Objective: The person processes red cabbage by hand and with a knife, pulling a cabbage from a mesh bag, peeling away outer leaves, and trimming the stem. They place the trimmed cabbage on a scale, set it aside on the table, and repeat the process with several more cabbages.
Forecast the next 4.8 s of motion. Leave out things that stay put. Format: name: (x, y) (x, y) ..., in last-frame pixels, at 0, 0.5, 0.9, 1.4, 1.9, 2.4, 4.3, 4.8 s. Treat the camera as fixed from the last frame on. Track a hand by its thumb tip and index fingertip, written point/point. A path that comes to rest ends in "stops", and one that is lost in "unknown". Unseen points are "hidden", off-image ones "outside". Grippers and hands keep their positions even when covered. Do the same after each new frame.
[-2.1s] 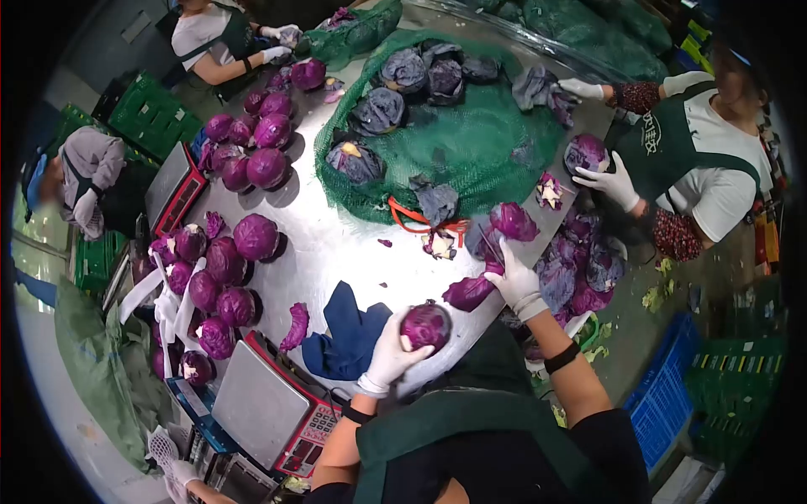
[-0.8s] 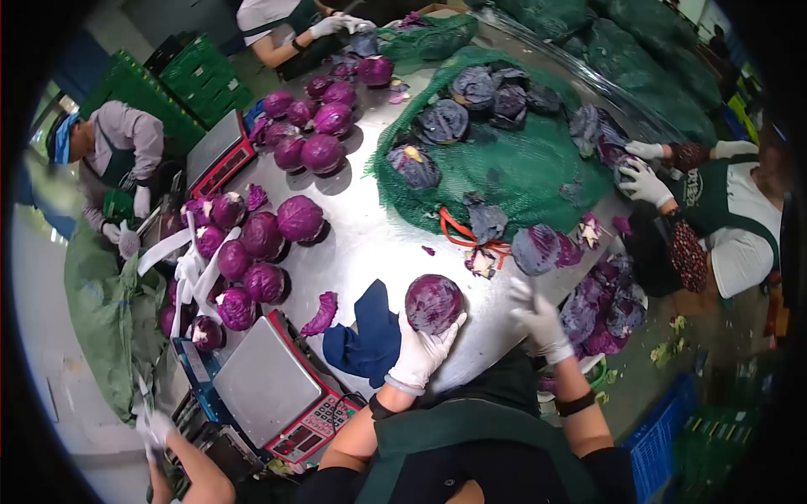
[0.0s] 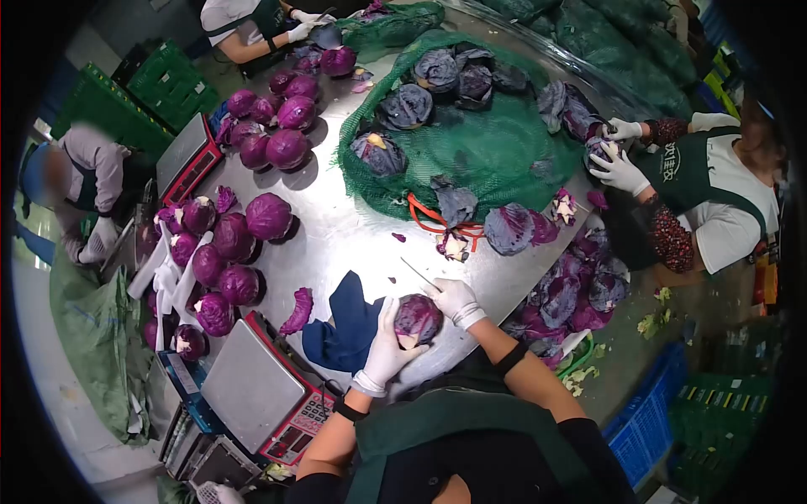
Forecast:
knife with wooden handle: (422, 276) (447, 296) (440, 298) (465, 243) (481, 211) (467, 228) (467, 268) (384, 132)
red cabbage: (416, 320) (408, 317) (371, 306) (149, 275) (149, 275) (149, 275) hidden hidden
red cabbage: (209, 265) (209, 265) (209, 265) (209, 265) (206, 260) (186, 255) (226, 427) (226, 427)
red cabbage: (235, 237) (235, 237) (235, 237) (235, 237) (235, 237) (235, 237) (235, 246) (220, 245)
left hand: (425, 346)/(394, 299) (423, 351)/(374, 298) (367, 326)/(356, 286) (190, 277)/(210, 263) (217, 259)/(190, 269) (204, 260)/(162, 264) (242, 241)/(233, 253) (352, 161)/(341, 163)
right hand: (421, 291)/(432, 288) (426, 331)/(423, 291) (417, 327)/(415, 295) (472, 272)/(463, 257) (480, 230)/(473, 222) (467, 248)/(460, 241) (457, 278)/(452, 266) (367, 146)/(395, 135)

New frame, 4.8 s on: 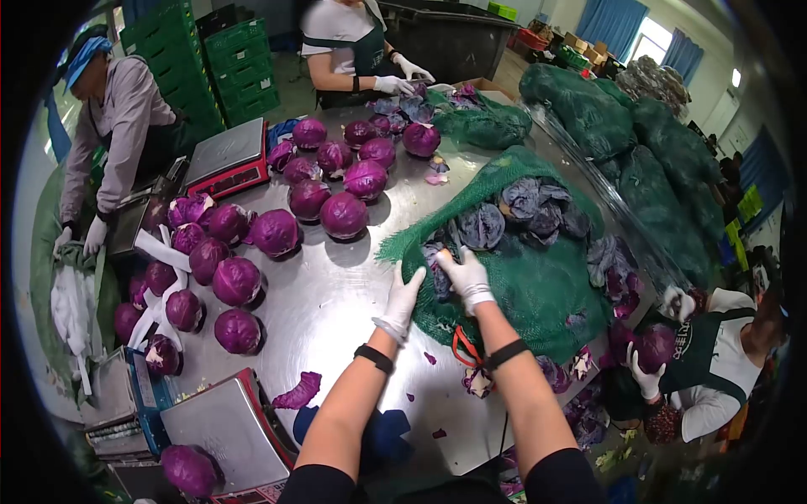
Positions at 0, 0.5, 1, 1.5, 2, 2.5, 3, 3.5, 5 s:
knife with wooden handle: (456, 249) (483, 296) (515, 325) (500, 391) (485, 437) (461, 458) (460, 449) (491, 426) (437, 443)
red cabbage: (440, 267) (459, 271) (488, 310) (454, 455) (430, 461) (446, 464) (442, 459) stops
left hand: (417, 269)/(398, 260) (451, 284)/(448, 259) (463, 333)/(459, 292) (460, 479)/(468, 439) (434, 483)/(416, 437) (457, 483)/(435, 443) (443, 477)/(426, 438) (438, 467)/(423, 431) (430, 470)/(426, 427)
right hand: (438, 260)/(462, 254) (478, 278)/(475, 274) (523, 328)/(506, 291) (458, 469)/(474, 431) (480, 452)/(489, 437) (465, 479)/(470, 475) (458, 468)/(463, 446) (482, 449)/(489, 434) (453, 456)/(463, 437)

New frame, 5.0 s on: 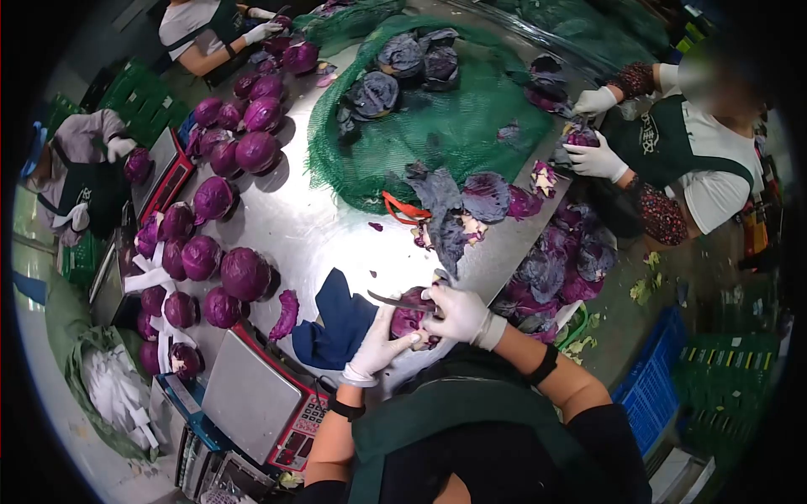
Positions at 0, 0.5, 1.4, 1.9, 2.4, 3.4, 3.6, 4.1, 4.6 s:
knife with wooden handle: (403, 304) (430, 298) (448, 276) (457, 266) (488, 241) hidden hidden hidden (452, 291)
red cabbage: (415, 319) (409, 317) (416, 321) (421, 330) (427, 312) (411, 315) (417, 320) (401, 307) (390, 298)
left hand: (416, 337)/(393, 294) (418, 335)/(386, 297) (425, 337)/(386, 301) (424, 356)/(395, 311) (444, 330)/(405, 286) (424, 342)/(383, 295) (428, 351)/(398, 303) (377, 312)/(383, 295) (358, 295)/(381, 287)
right hand: (427, 312)/(428, 288) (424, 324)/(444, 310) (445, 297)/(450, 281) (461, 282)/(459, 282) (469, 258)/(484, 240) (486, 250)/(492, 236) (431, 286)/(433, 264) (471, 284)/(468, 271) (463, 325)/(466, 321)

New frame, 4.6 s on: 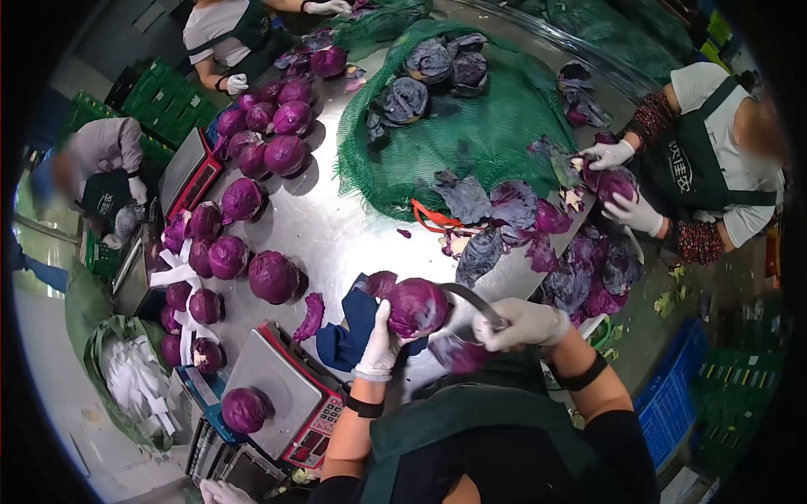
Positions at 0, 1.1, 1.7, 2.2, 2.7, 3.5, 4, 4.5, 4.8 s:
knife with wooden handle: (477, 305) (494, 257) (434, 236) hidden hidden hidden (561, 200) (512, 235) (493, 249)
red cabbage: (415, 307) (406, 329) (222, 298) stops
red cabbage: hidden hidden hidden hidden hidden (457, 191) (506, 210) (437, 301) (446, 305)
green mesh bag: (454, 126) (454, 126) (454, 126) (471, 134) (507, 169) (492, 177) stops
left hand: (384, 303)/(407, 295) (365, 318)/(385, 296) (230, 307)/(244, 285) (391, 155)/(364, 134) (467, 202)/(472, 194) (449, 183)/(437, 170) (464, 227)/(452, 187) (443, 310)/(424, 276) (451, 315)/(419, 278)
right hand: (485, 340)/(488, 336) (467, 277)/(470, 259) (438, 255)/(438, 228) (449, 275)/(457, 268) (581, 332)/(584, 306) (459, 181)/(481, 158) (525, 215)/(534, 178) (460, 284)/(449, 269) (476, 255)/(477, 253)

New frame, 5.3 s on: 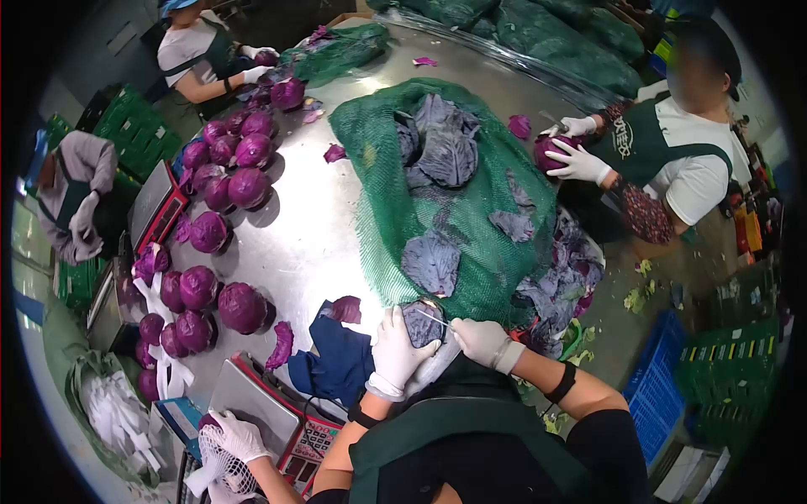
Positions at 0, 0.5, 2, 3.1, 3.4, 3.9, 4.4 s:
knife with wooden handle: (439, 321) (437, 305) hidden hidden (464, 301) (466, 312) hidden
red cabbage: (420, 326) (426, 327) (419, 343) (437, 326) (443, 324) (422, 339) (413, 339)
left hand: (435, 344)/(395, 308) (438, 346)/(404, 305) (430, 347)/(408, 315) (440, 336)/(413, 310) (450, 331)/(423, 307) (425, 357)/(405, 315) (410, 338)/(396, 329)
right hand: (453, 333)/(457, 328) (454, 322)/(457, 316) (427, 327)/(431, 321) (454, 335)/(466, 303) (465, 317)/(468, 309) (462, 316)/(458, 319) (444, 339)/(450, 328)

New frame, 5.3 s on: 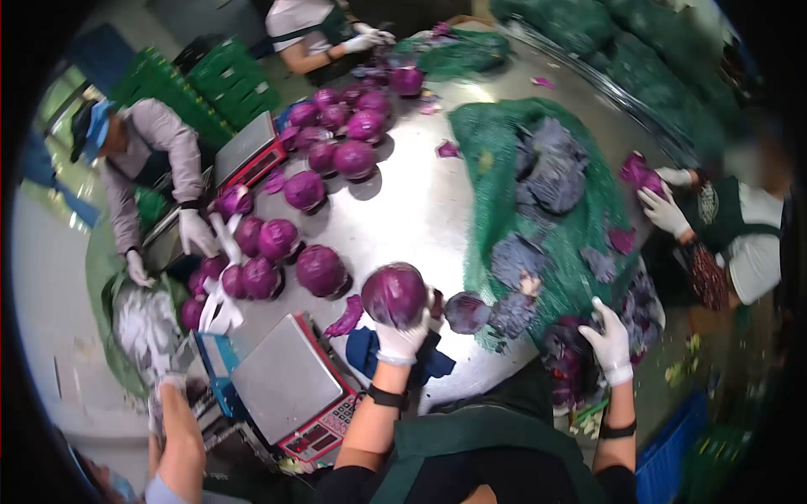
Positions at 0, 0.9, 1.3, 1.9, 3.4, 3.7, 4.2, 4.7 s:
knife with wooden handle: hidden (571, 216) (573, 235) hidden hidden hidden hidden hidden
red cabbage: (395, 295) (289, 286) stops
red cabbage: hidden (554, 184) (546, 212) (487, 334) (476, 343) (490, 345) (500, 337) (468, 348)
left hand: (376, 298)/(401, 281) (475, 225)/(486, 223) (523, 210)/(517, 198) (492, 328)/(494, 308) (472, 355)/(456, 321) (495, 358)/(472, 321) (503, 337)/(499, 303) (461, 365)/(444, 331)
right hand: (582, 330)/(596, 302) (556, 185)/(576, 179) (554, 226)/(569, 198) (508, 338)/(512, 308) (523, 352)/(529, 317) (525, 338)/(537, 307) (512, 307)/(517, 307) (561, 273)/(565, 274)

